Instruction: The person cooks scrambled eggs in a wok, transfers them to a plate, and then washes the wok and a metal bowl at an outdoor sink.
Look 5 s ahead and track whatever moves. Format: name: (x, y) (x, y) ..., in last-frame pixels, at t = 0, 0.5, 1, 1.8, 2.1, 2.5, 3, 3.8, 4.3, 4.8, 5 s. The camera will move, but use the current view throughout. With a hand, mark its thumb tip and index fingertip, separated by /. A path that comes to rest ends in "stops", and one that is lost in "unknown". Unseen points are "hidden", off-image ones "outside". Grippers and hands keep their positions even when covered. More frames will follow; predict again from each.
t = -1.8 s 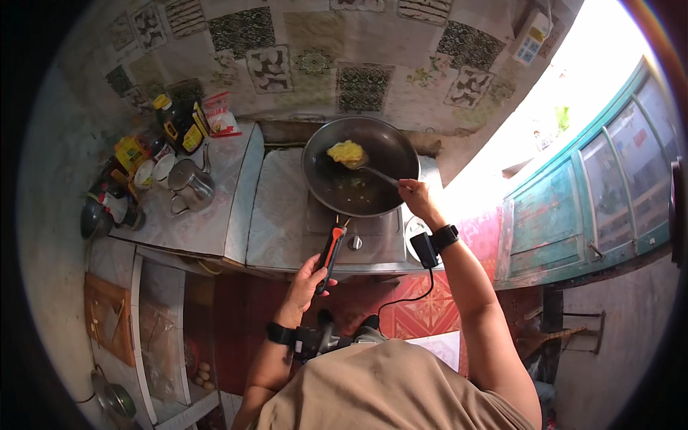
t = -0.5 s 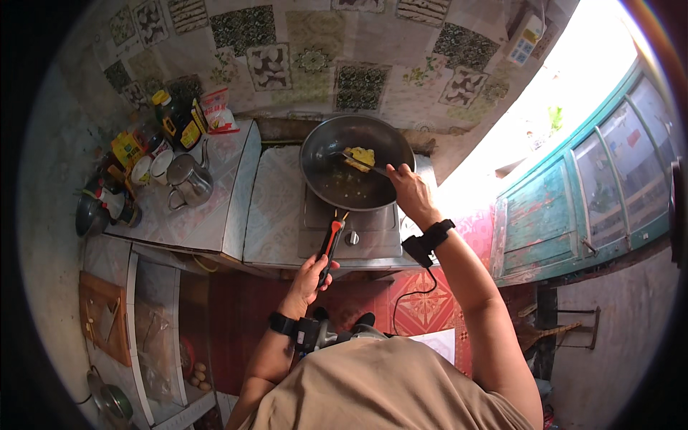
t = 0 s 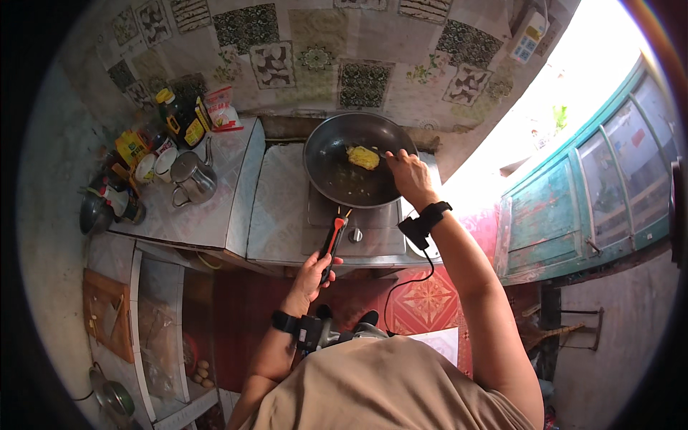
metal spatula: (382, 157) (365, 180) (365, 187) (365, 187) (365, 187) hidden hidden hidden hidden hidden hidden
gray cloth: hidden hidden hidden outside outside outside outside outside (140, 429) outside outside
left hand: (329, 256)/(334, 254) (333, 253)/(320, 227) (349, 238)/(347, 211) (328, 248)/(314, 225) (250, 297)/(233, 279) (193, 390)/(175, 377) (167, 429)/(158, 419) (161, 415)/(155, 417) outside outside outside
right hand: (396, 165)/(391, 154) (386, 216)/(381, 195) (327, 266)/(324, 251) (306, 277)/(293, 262) (248, 316)/(229, 300) (201, 385)/(180, 370) outside outside (156, 428)/(156, 422) outside outside

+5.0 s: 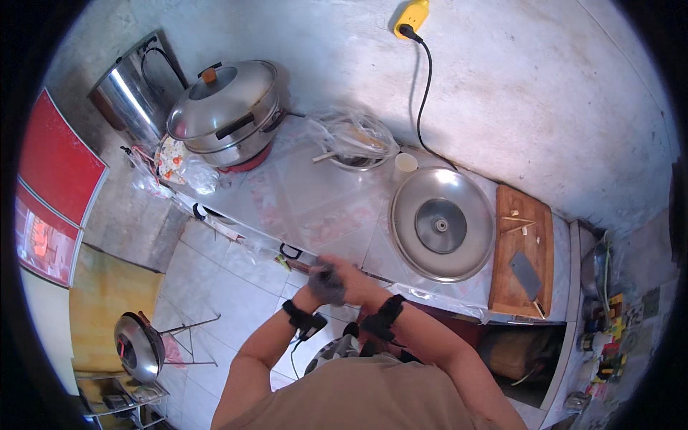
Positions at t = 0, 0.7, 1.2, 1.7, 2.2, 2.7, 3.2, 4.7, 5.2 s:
gray cloth: (326, 283) (350, 247) (346, 249) (346, 249) (346, 249) (346, 249) (346, 249) hidden hidden
clear plastic bag: (354, 135) (354, 135) (363, 130) (416, 267) (397, 316) (397, 333) (415, 327) outside outside
left hand: (344, 288)/(347, 270) (343, 203)/(348, 194) (354, 158)/(353, 140) (377, 308)/(385, 300) (382, 337)/(386, 315) (371, 344)/(383, 331) (396, 362)/(406, 337) outside unknown
right hand: (330, 282)/(327, 259) (341, 263)/(349, 242) (370, 293)/(375, 277) (426, 268)/(401, 252) (456, 315)/(423, 297) (426, 352)/(426, 319) (407, 359)/(405, 351) outside unknown

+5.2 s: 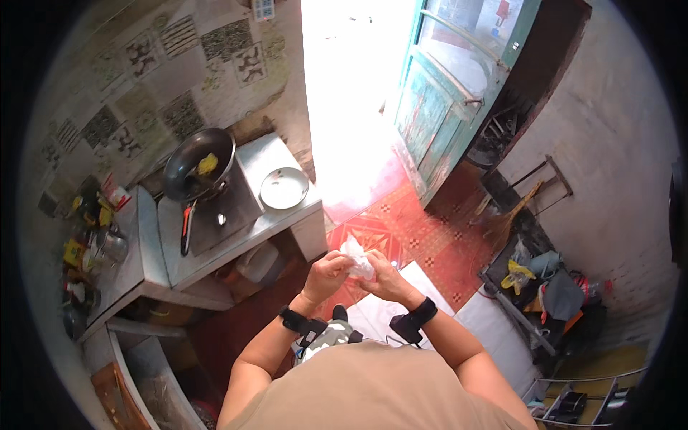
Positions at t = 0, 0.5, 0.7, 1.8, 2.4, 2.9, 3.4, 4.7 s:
clear plastic bag: (357, 259) (383, 179) (371, 142) (365, 107) (362, 97) (362, 97) (362, 97) (323, 144)
white lined trash bucket: hidden hidden hidden (365, 103) (365, 103) (365, 103) (365, 104) (320, 140)
left hand: (348, 269)/(351, 264) (383, 166)/(383, 160) (373, 122)/(370, 119) (327, 101)/(323, 101) (335, 116)/(331, 118) (325, 112)/(323, 113) (321, 146)/(319, 149) (347, 157)/(345, 160)
right hand: (360, 280)/(359, 258) (397, 159)/(392, 150) (389, 125)/(384, 106) (368, 94)/(367, 95) (369, 103)/(371, 110) (367, 109)/(367, 112) (370, 113)/(370, 117) (318, 121)/(319, 124)

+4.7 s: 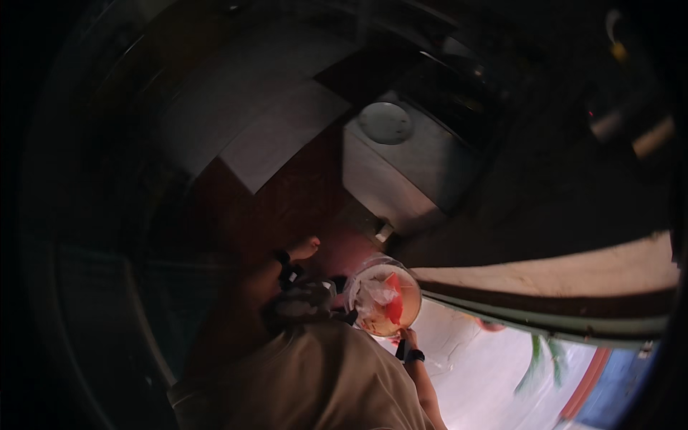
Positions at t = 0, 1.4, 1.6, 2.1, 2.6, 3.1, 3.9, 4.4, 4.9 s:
metal spatula: (522, 140) (522, 140) (522, 140) (522, 140) (522, 140) (530, 143) (526, 186) (528, 163) (538, 178)
yellow cooked egg: (539, 161) (539, 161) (539, 161) (539, 161) (539, 161) (539, 161) (539, 161) (554, 140) (557, 130)
white lined trash bucket: (383, 297) (214, 223) (372, 36) stops
left hand: (316, 247)/(319, 246) (231, 238)/(231, 238) (236, 222)/(238, 222) (264, 84)/(262, 84) (346, 31)/(345, 36) (428, 64)/(428, 68) (453, 66)/(452, 70) stops
right hand: (399, 331)/(398, 329) (305, 174)/(308, 180) (307, 164)/(309, 168) (333, 81)/(333, 86) (460, 63)/(479, 65) (506, 102)/(513, 107) (543, 151)/(545, 161) (520, 130)/(527, 140) (532, 131)/(532, 142)

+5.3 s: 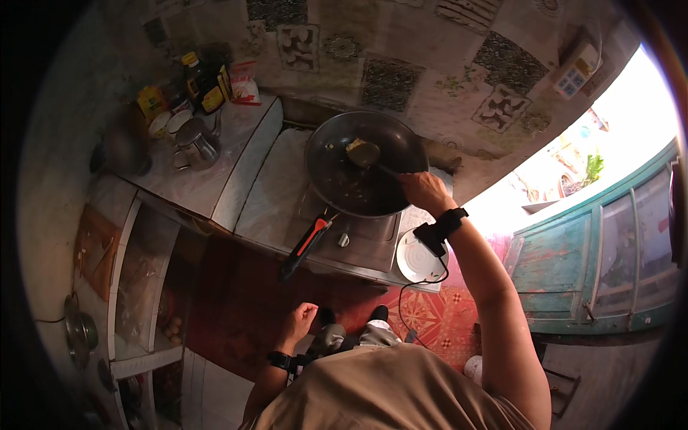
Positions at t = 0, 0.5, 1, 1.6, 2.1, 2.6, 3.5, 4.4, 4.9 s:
metal spatula: (385, 169) (363, 156) (395, 174) (408, 171) (428, 169) (430, 174) (403, 172) stops
yellow cooked egg: (358, 149) (369, 158) (358, 154) stops
white plate with leaf pattern: (421, 257) (421, 257) (421, 257) (421, 257) (421, 257) (418, 254) (327, 314) (285, 322) (274, 316)
left hand: (315, 310)/(314, 309) (309, 313)/(309, 312) (309, 314)/(310, 312) (300, 300)/(302, 298) (386, 289)/(382, 282) (400, 269)/(396, 266) (307, 337)/(302, 328) (273, 346)/(269, 336) (264, 342)/(261, 332)
right hand: (407, 183)/(402, 179) (393, 172)/(385, 169) (420, 192)/(417, 192) (431, 187)/(429, 188) (464, 194)/(460, 188) (464, 188)/(464, 183) (435, 196)/(435, 178) (345, 242)/(339, 235) (349, 244)/(345, 233)

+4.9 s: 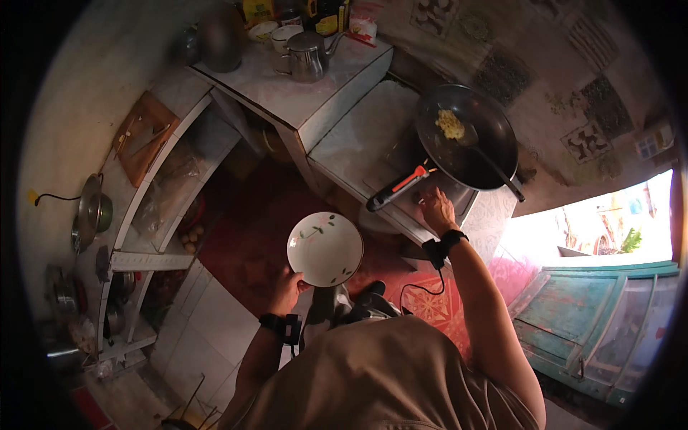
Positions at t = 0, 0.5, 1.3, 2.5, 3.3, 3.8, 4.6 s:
dark wok with red and black handle: (466, 138) (466, 138) (459, 114) (468, 141) (235, 233) (194, 241) (188, 258)
metal spatula: (490, 163) (490, 163) (490, 163) (457, 154) (396, 148) (389, 153) (264, 223)
yellow cooked egg: (449, 125) (449, 125) (449, 125) (414, 132) (356, 126) (340, 155) (340, 155)
white plate with leaf pattern: (325, 249) (321, 170) (350, 150) stops
left hand: (302, 273)/(301, 262) (304, 197)/(306, 188) (335, 172)/(334, 169) (387, 236)/(395, 232) (232, 338)/(240, 325) (217, 344)/(223, 333) (225, 354)/(233, 337)
right hand: (421, 206)/(421, 195) (424, 212)/(429, 198) (402, 197)/(387, 195) (490, 178)/(489, 169) (424, 177)/(427, 169) (406, 183)/(407, 178) (294, 229)/(293, 217)

